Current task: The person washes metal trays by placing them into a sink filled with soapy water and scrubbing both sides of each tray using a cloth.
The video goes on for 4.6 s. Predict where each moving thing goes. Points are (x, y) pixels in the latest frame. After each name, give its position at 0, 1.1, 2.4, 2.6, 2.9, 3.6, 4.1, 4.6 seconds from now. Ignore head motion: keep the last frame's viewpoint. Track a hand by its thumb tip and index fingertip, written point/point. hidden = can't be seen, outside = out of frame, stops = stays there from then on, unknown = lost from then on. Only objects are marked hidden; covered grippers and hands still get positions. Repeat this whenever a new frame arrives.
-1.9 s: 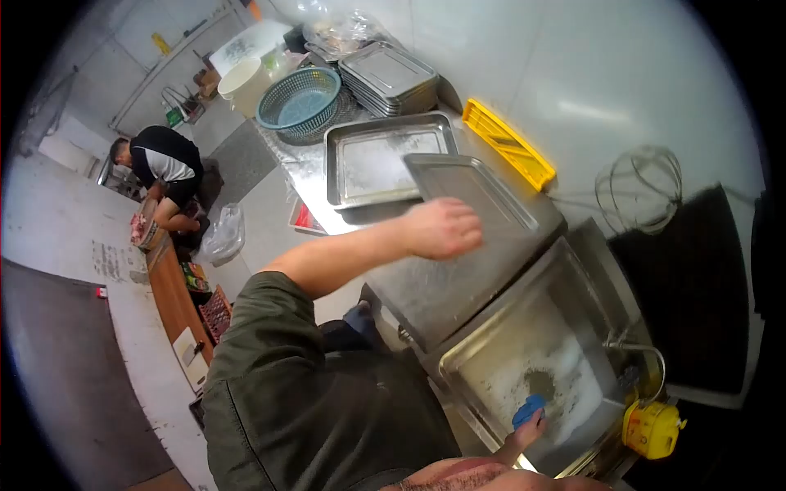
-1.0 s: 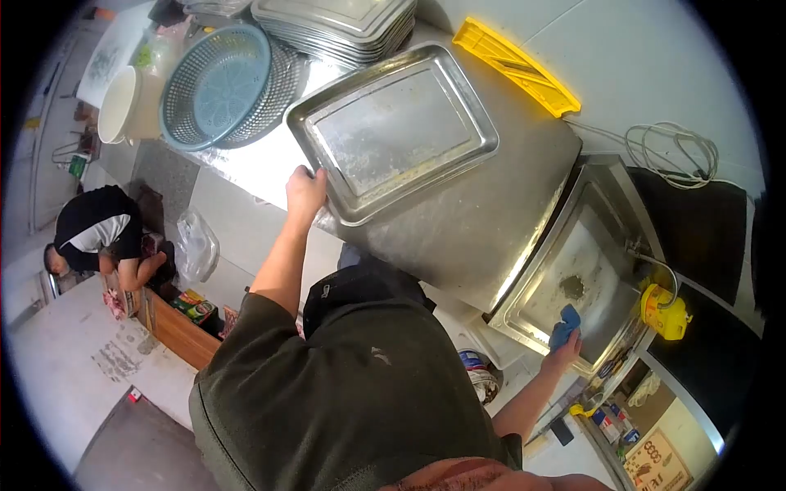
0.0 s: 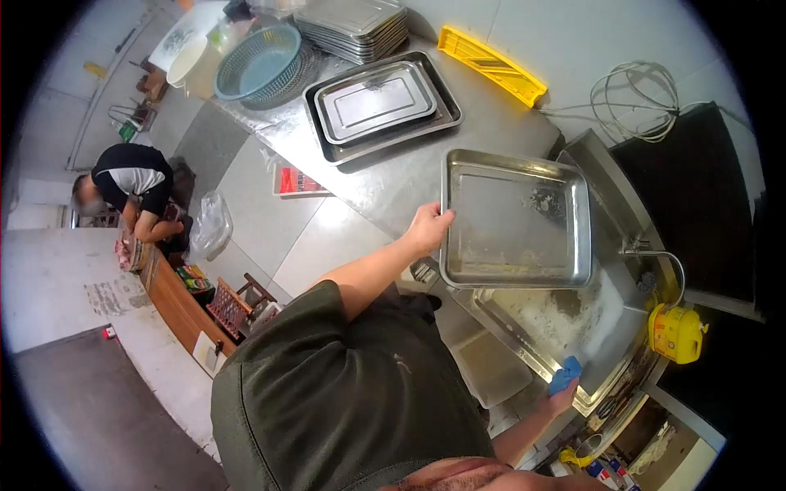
blue cloth: (565, 376) (550, 372) (572, 359) (584, 363) (590, 384) (579, 305) (586, 285) (593, 263)
large deep steel tray: (516, 221) (483, 188) stops
small shallow steel tray: (376, 103) (364, 90) (467, 133) (567, 241) (592, 307) (571, 289) (599, 290) (604, 283)
left hand: (454, 211)/(454, 217) (347, 126)/(332, 129) (421, 144)/(409, 138) (521, 227)/(511, 215) (558, 291)/(549, 282) (533, 278)/(528, 272) (559, 291)/(555, 283) (570, 283)/(572, 261)
right hand: (576, 376)/(573, 367) (565, 373)/(563, 368) (586, 359)/(583, 357) (598, 367)/(595, 363) (602, 386)/(599, 378) (573, 310)/(588, 303) (583, 304)/(591, 297) (585, 266)/(594, 261)

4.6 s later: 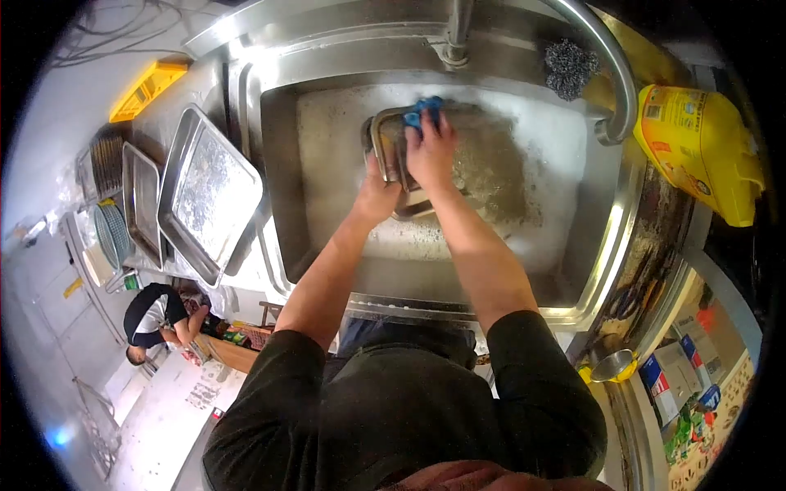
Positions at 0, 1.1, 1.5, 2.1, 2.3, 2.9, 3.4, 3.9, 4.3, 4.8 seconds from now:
blue cloth: (425, 113) (369, 128) (389, 191) (374, 128) (371, 143) (392, 142) (439, 133) (492, 204) (441, 183) (334, 148)
small shallow steel tray: (411, 162) (422, 160) (409, 161) (423, 166) (423, 162) (412, 165) (385, 190) (414, 180) (389, 168) (391, 163)
left hand: (393, 181)/(378, 146) (364, 156)/(371, 141) (349, 151)/(367, 150) (352, 151)/(384, 150) (355, 149)/(378, 150) (353, 188)/(354, 175) (341, 211)/(344, 204) (381, 210)/(400, 196) (334, 193)/(350, 187) (342, 182)/(346, 180)
right hand: (411, 130)/(423, 109) (370, 145)/(371, 139) (404, 210)/(406, 205) (382, 129)/(384, 123) (376, 174)/(381, 176) (386, 182)/(385, 166) (431, 145)/(435, 133) (504, 198)/(502, 199) (496, 162)/(499, 158) (338, 180)/(336, 175)

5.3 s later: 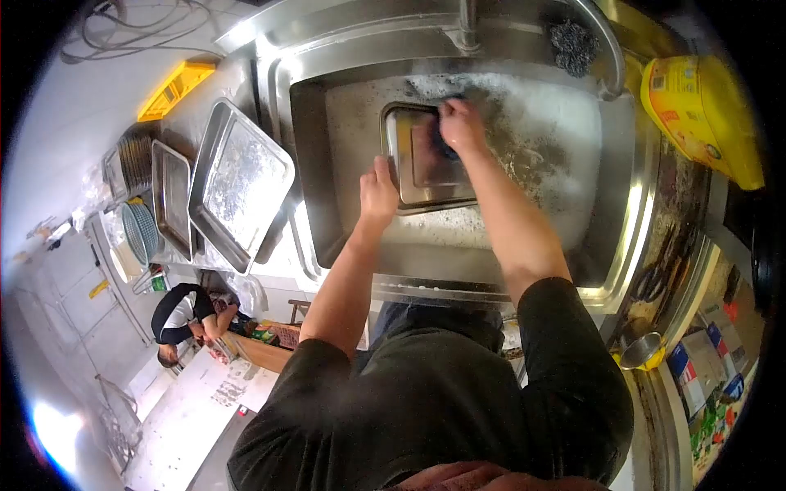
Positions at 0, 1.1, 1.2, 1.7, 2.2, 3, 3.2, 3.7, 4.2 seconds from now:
blue cloth: (447, 126) (476, 133) (486, 162) (526, 218) (506, 226) (482, 228) (462, 226) (407, 189) (358, 167)
large deep steel tray: (241, 184) (241, 184) (241, 184) (241, 184) (241, 182) (251, 178) (246, 195) (248, 198) (232, 225)
small shallow steel tray: (432, 156) (429, 174) (441, 159) (447, 225) (458, 178) (433, 169) (412, 171) (356, 144) (316, 125)
left hand: (384, 162)/(384, 167) (374, 207)/(377, 232) (378, 208)/(380, 229) (400, 291)/(394, 284) (228, 254)/(213, 262) (234, 261)/(243, 263) (238, 274)/(247, 275) (247, 278)/(256, 277) (231, 304)/(239, 305)
right hand: (441, 104)/(444, 105) (476, 104)/(485, 108) (491, 127)/(476, 132) (520, 180)/(506, 183) (505, 199)/(505, 192) (485, 200)/(482, 197) (461, 194)/(457, 192) (393, 155)/(397, 149) (340, 137)/(350, 132)

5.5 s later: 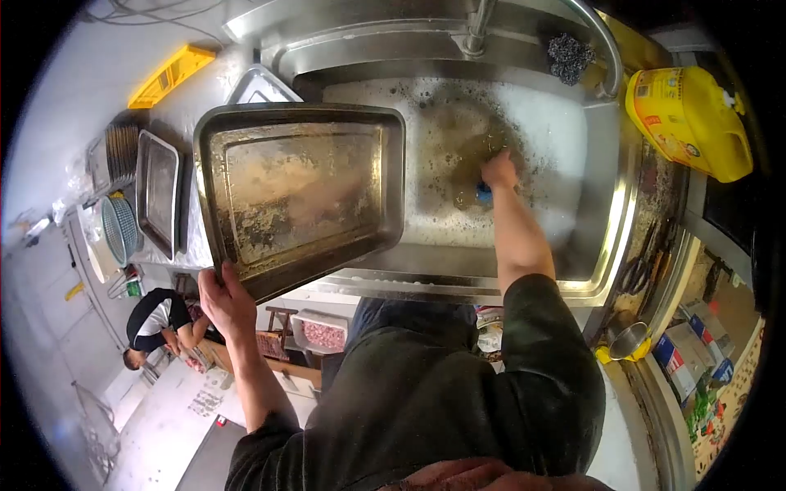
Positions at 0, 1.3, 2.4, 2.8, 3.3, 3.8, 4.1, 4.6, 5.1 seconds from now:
blue cloth: (485, 193) (606, 247) (486, 247) (470, 244) (541, 187) (538, 172) (552, 164) (458, 125) (463, 131)
large deep steel tray: (301, 196) (423, 161) (452, 132) stops
small greasy steel tray: hidden (572, 160) (427, 192) (409, 187) (386, 188) (424, 162) (473, 166) (496, 176) (502, 170)
left hand: (226, 263)/(223, 279) (364, 192)/(358, 190) (362, 194)/(354, 195) (349, 183)/(334, 184) (321, 194)/(320, 192) (365, 164)/(370, 156) (424, 164)/(413, 136) (460, 164)/(456, 131) (464, 178)/(455, 129)
right hand: (486, 155)/(494, 163) (622, 212)/(631, 224) (481, 223)/(492, 220) (461, 222)/(473, 215) (552, 170)/(560, 169) (545, 159)/(550, 154) (573, 158)/(572, 146) (452, 125)/(457, 110) (466, 124)/(475, 113)

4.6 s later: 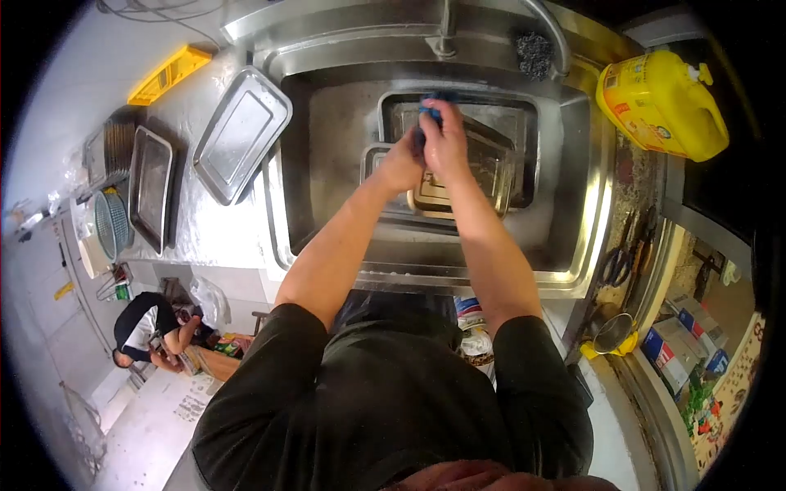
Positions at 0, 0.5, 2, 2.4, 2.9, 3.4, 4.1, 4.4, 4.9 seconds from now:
blue cloth: (429, 118) (434, 124) (517, 214) (523, 221) (504, 187) (467, 130) (443, 163) (448, 115) (418, 124)
small greasy steel tray: (467, 166) (473, 160) (387, 140) (404, 145) (382, 138) (446, 150) (457, 129) (444, 126) (428, 131)
left hand: (431, 155)/(429, 125) (436, 168)/(428, 123) (328, 153)/(338, 166) (342, 166)/(344, 169) (324, 150)/(338, 144) (380, 131)/(400, 136) (392, 116)/(393, 121) (380, 121)/(388, 117) (371, 139)/(374, 137)
right hand: (423, 117)/(428, 104) (436, 117)/(446, 107) (512, 204)/(526, 201) (519, 218)/(534, 211) (496, 232)/(500, 225) (468, 128)/(478, 116) (450, 170)/(458, 150) (433, 125)/(448, 106) (402, 133)/(418, 115)

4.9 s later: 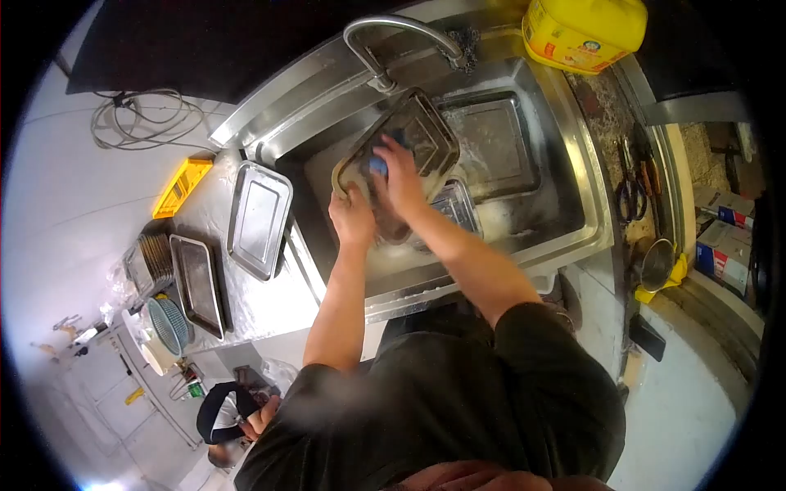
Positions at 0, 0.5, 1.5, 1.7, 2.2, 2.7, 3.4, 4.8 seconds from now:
blue cloth: (384, 157) (433, 153) (480, 228) (484, 201) (384, 154) (379, 178) (434, 187) (382, 175)
small greasy steel tray: (395, 160) (382, 174) (359, 171) (371, 172) (421, 174) (430, 169) (410, 151) (413, 160)
left hand: (353, 185)/(357, 182) (344, 192)/(347, 191) (299, 202)/(309, 200) (308, 198)/(326, 191) (364, 175)/(357, 174) (352, 174)/(376, 174) (343, 174)/(353, 174) (357, 186)/(358, 177)
right hand: (376, 170)/(381, 150) (430, 153)/(442, 154) (489, 227)/(487, 221) (484, 203)/(483, 184) (378, 165)/(385, 152) (377, 186)/(380, 170) (430, 213)/(431, 197) (377, 180)/(394, 159)

